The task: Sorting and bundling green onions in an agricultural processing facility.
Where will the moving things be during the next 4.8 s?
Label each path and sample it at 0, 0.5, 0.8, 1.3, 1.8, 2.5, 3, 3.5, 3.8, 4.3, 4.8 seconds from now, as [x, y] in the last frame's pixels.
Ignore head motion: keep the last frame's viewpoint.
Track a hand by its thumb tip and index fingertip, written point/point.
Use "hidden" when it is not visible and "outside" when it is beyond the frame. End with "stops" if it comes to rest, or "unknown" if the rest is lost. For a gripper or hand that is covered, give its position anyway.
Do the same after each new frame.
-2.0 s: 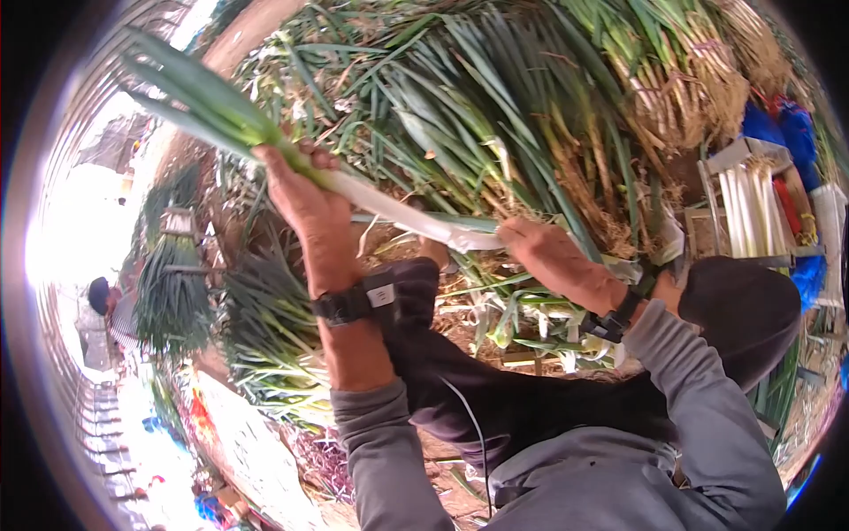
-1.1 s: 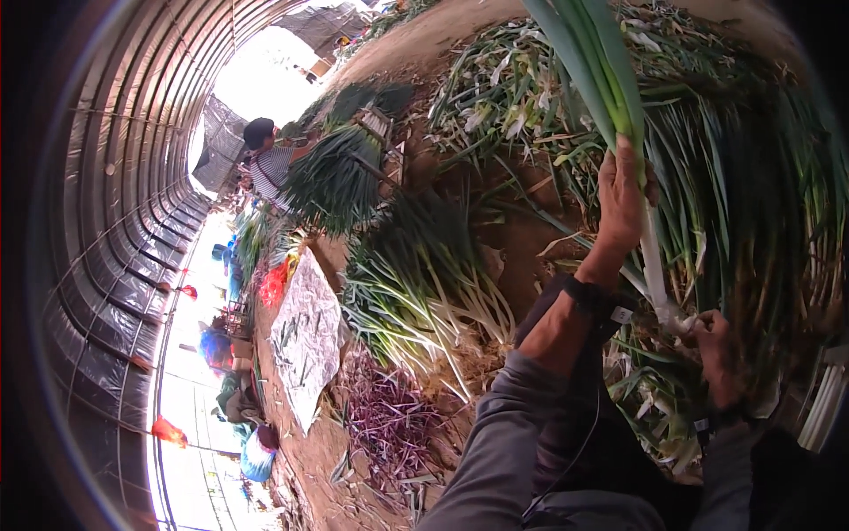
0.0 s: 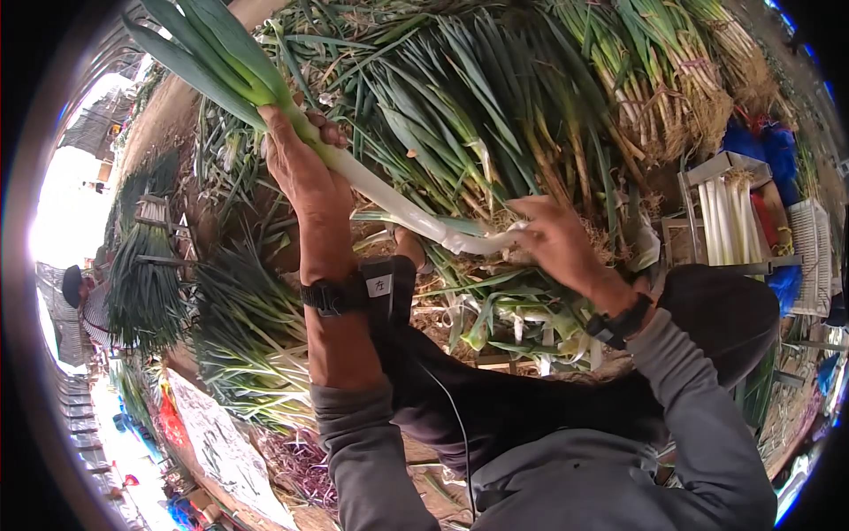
large green onion with curved white stalk: [338, 159] [332, 157] [341, 147] [345, 139] [331, 154] [304, 160] [315, 162] [314, 163] [311, 158] [366, 140] [800, 113]
left hand: [263, 112]/[300, 98] [261, 121]/[296, 108] [271, 125]/[305, 108] [284, 101]/[294, 99] [268, 123]/[278, 131] [263, 149]/[262, 146] [272, 154]/[280, 150] [245, 148]/[265, 144] [249, 143]/[289, 140] [280, 138]/[311, 119] [533, 117]/[542, 119]
right hand: [512, 238]/[512, 211] [557, 278]/[553, 268] [502, 247]/[500, 224] [490, 238]/[495, 232] [543, 305]/[543, 295] [538, 271]/[534, 265] [503, 267]/[501, 253] [548, 311]/[551, 301] [562, 332]/[568, 333] [466, 187]/[457, 185] [761, 102]/[754, 109]

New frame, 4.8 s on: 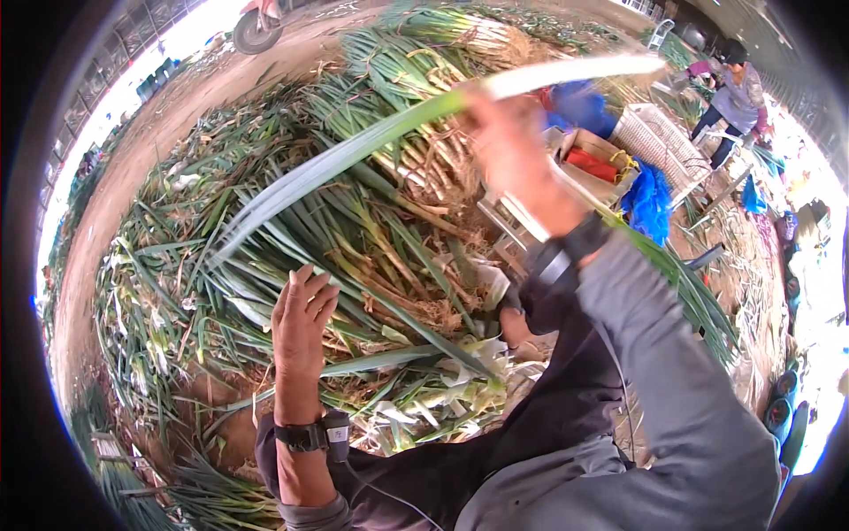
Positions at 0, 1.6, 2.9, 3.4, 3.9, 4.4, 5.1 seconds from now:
large green onion with curved white stalk: [471, 94] [582, 217] [581, 205] stops
left hand: [292, 280]/[310, 268] [350, 298]/[354, 298] [396, 278]/[392, 271] [550, 206]/[547, 189] [556, 200]/[551, 186] [557, 199]/[551, 182] [309, 273]/[317, 272]
right hand: [462, 108]/[464, 119] [570, 208]/[574, 206] [553, 162]/[554, 160] [530, 144]/[534, 157] [535, 165]/[536, 171] [614, 127]/[605, 129] [446, 266]/[447, 258]

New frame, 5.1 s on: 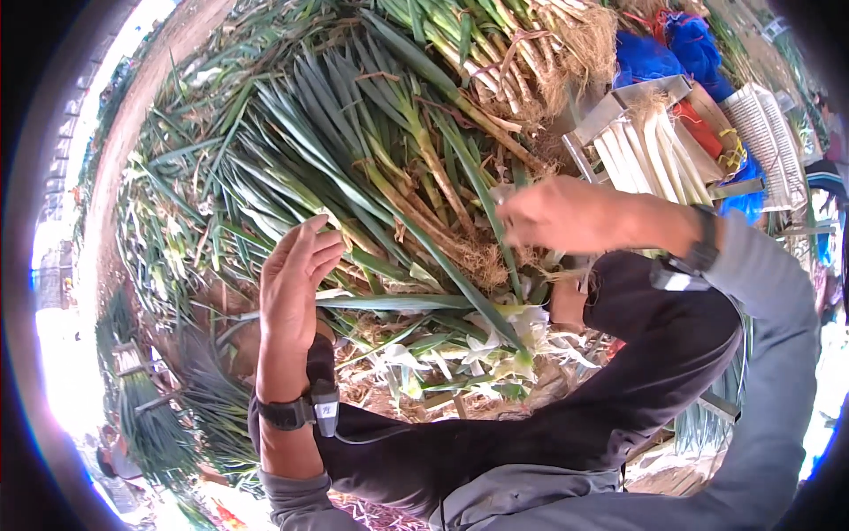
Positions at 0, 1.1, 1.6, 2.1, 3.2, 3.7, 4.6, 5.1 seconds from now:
thick green onion with brown skin: hidden [343, 218] [295, 218] [464, 173] [445, 129] [445, 129] hidden hidden
long green onion with splayed leaves: hidden hidden hidden hidden [320, 207] [200, 286] [238, 284] [234, 284]
left hand: [313, 231]/[329, 220] [292, 254]/[326, 247] [246, 220]/[263, 186] [305, 235]/[328, 220] [277, 202]/[306, 184] [152, 281]/[168, 251] [204, 268]/[212, 259] [194, 292]/[205, 270]
right hand: [512, 241]/[515, 222] [381, 345]/[387, 338] [401, 332]/[408, 280] [491, 197]/[513, 171] [392, 305]/[391, 263] [499, 282]/[510, 272] [428, 204]/[434, 188] [307, 289]/[312, 275]

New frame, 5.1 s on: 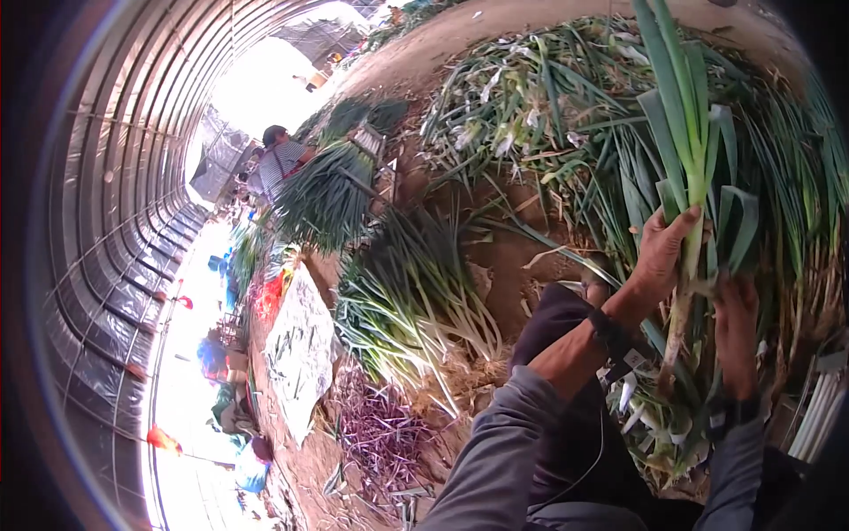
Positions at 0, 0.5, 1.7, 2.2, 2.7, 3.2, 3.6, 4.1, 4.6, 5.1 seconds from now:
long green onion with splayed leaves: [694, 232] [650, 257] [662, 216] [627, 208] [574, 196] [644, 215] [672, 232] [607, 198] [638, 220] [646, 208]
left hand: [692, 207]/[696, 204] [670, 199]/[670, 192] [631, 162]/[626, 149] [557, 141]/[568, 144] [529, 149]/[542, 153] [601, 142]/[627, 137] [612, 143]/[642, 138] [577, 135]/[599, 131] [553, 147]/[580, 158] [571, 155]/[592, 165]
right hand: [722, 288]/[720, 283] [708, 365]/[711, 354] [712, 334]/[711, 320] [699, 406]/[697, 400] [720, 486]/[724, 485] [699, 336]/[705, 316] [699, 295]/[694, 295] [682, 429]/[692, 424] [683, 401]/[694, 400] [692, 367]/[688, 344]

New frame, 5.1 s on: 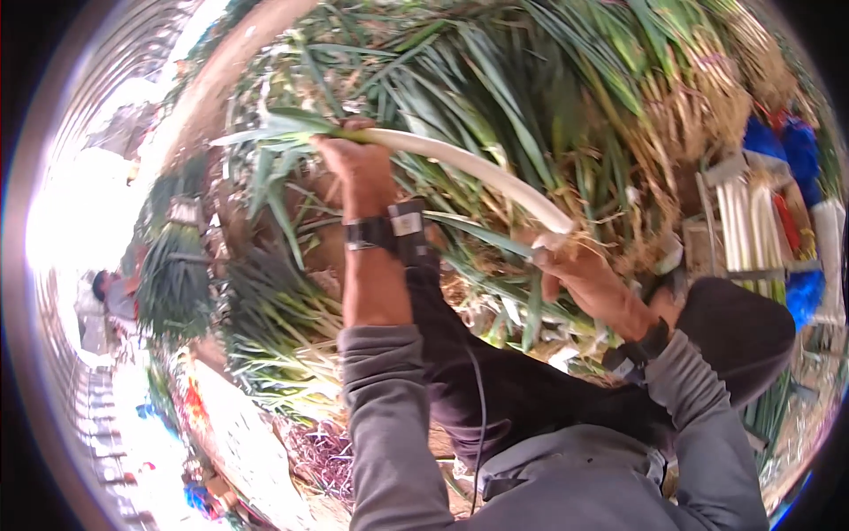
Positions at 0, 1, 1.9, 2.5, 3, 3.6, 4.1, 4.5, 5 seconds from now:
long green onion with splayed leaves: [385, 137] [556, 120] [779, 293] [774, 279] [775, 256] stops
slender green onion with bushy roots: hidden hidden hidden [626, 180] [626, 180] [619, 178] [663, 150] [619, 175] [606, 163]
left hand: [313, 128]/[338, 125] [475, 92]/[500, 86] [580, 168]/[579, 167] [607, 170]/[606, 174] [538, 151]/[548, 152] [530, 153]/[539, 154] [580, 172]/[578, 175] [619, 185]/[627, 199] [614, 172]/[617, 184]
right hand: [538, 261]/[525, 240] [586, 112]/[561, 126] [775, 307]/[780, 305] [773, 280]/[772, 278] [636, 204]/[638, 195] [623, 204]/[626, 208] [684, 185]/[683, 177] [631, 211]/[629, 206] [637, 239]/[642, 234]

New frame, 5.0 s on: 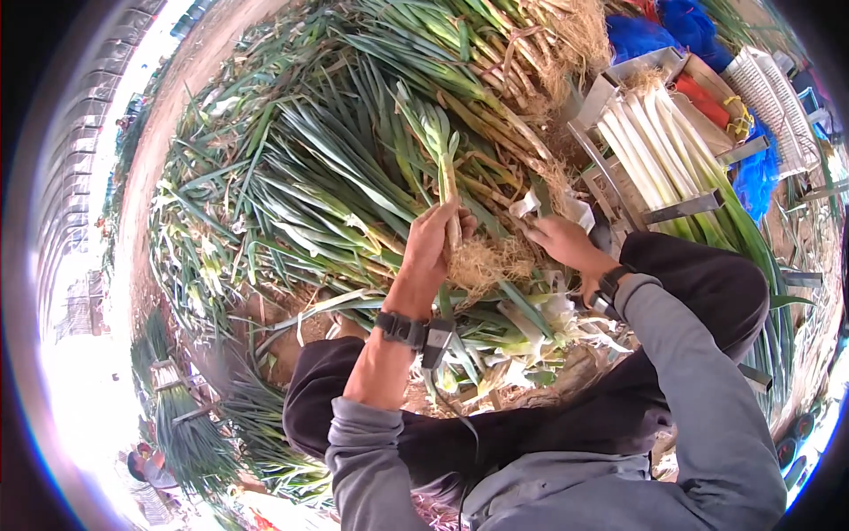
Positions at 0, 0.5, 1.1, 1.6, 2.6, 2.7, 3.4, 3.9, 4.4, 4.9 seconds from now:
slender green onion with bushy roots: [448, 186] [385, 222] [284, 249] [247, 288] [324, 210] [330, 178] [332, 208] [295, 247] [264, 293] [280, 235]
left hand: [451, 199]/[464, 207] [400, 333]/[424, 301] [226, 262]/[239, 251] [185, 303]/[195, 295] [294, 242]/[286, 204] [289, 236]/[280, 195] [273, 223]/[262, 195] [239, 253]/[224, 237] [187, 306]/[195, 282] [218, 270]/[220, 256]
right hand: [527, 237]/[535, 223] [366, 214]/[377, 231] [284, 284]/[282, 269] [343, 350]/[331, 341] [355, 240]/[336, 215] [360, 214]/[343, 191] [322, 232]/[316, 214] [365, 275]/[367, 267] [431, 312]/[422, 299] [350, 276]/[343, 264]

